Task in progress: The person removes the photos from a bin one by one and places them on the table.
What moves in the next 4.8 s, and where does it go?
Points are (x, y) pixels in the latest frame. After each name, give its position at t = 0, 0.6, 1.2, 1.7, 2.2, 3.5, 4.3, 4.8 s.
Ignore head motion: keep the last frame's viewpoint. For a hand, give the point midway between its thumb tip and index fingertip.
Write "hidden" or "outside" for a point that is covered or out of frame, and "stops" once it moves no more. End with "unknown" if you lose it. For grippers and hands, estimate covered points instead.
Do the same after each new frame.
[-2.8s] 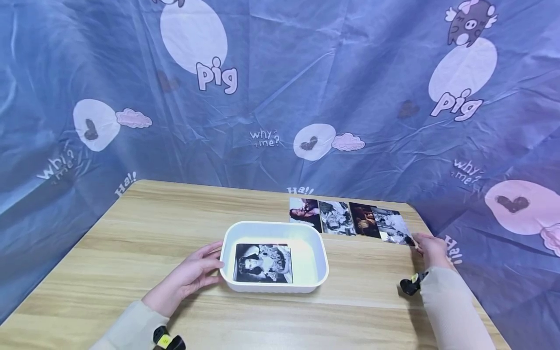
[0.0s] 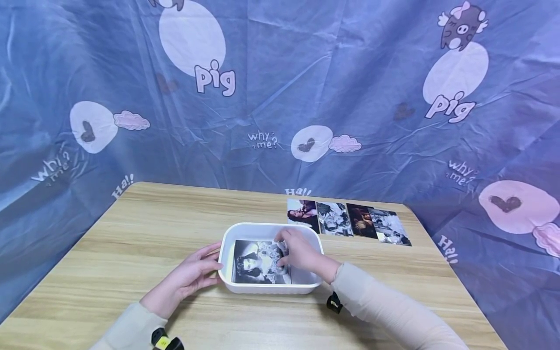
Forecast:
black-and-white photo of a dark-haired woman: (262, 262) (265, 254) (322, 210) (350, 243) (347, 249) stops
right hand: (281, 256) (290, 241) (348, 225) (372, 257) (369, 263) (305, 230) (284, 263) (284, 264)

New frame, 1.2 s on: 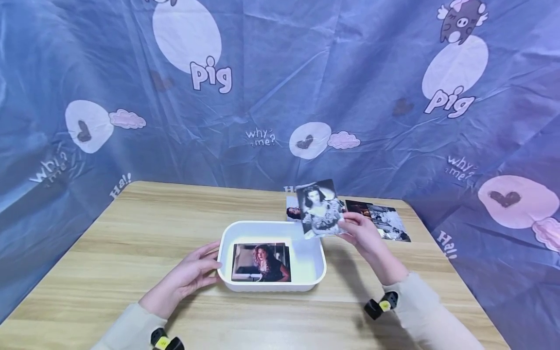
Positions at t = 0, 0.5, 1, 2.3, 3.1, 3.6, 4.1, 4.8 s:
black-and-white photo of a dark-haired woman: (320, 208) (349, 241) (346, 247) (341, 247) stops
color photo of a red-haired woman: (261, 262) (261, 262) (261, 262) (261, 262) (259, 263) (260, 264) (264, 260) (275, 243)
right hand: (347, 222) (371, 255) (369, 260) (304, 228) (283, 261) (284, 262) (285, 254) (305, 239)

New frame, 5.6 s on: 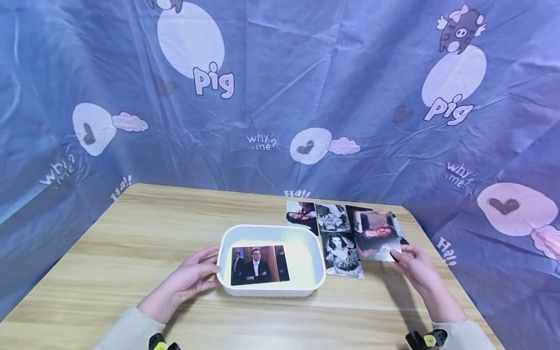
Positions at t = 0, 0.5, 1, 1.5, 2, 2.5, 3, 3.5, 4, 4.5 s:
color photo of a red-haired woman: (378, 235) (376, 255) (370, 256) stops
color photo of a man in a suit: (260, 264) (260, 264) (260, 264) (260, 264) (260, 264) (260, 265) (259, 265) (261, 264) (269, 257) hidden
right hand: (401, 254) (399, 274) unknown

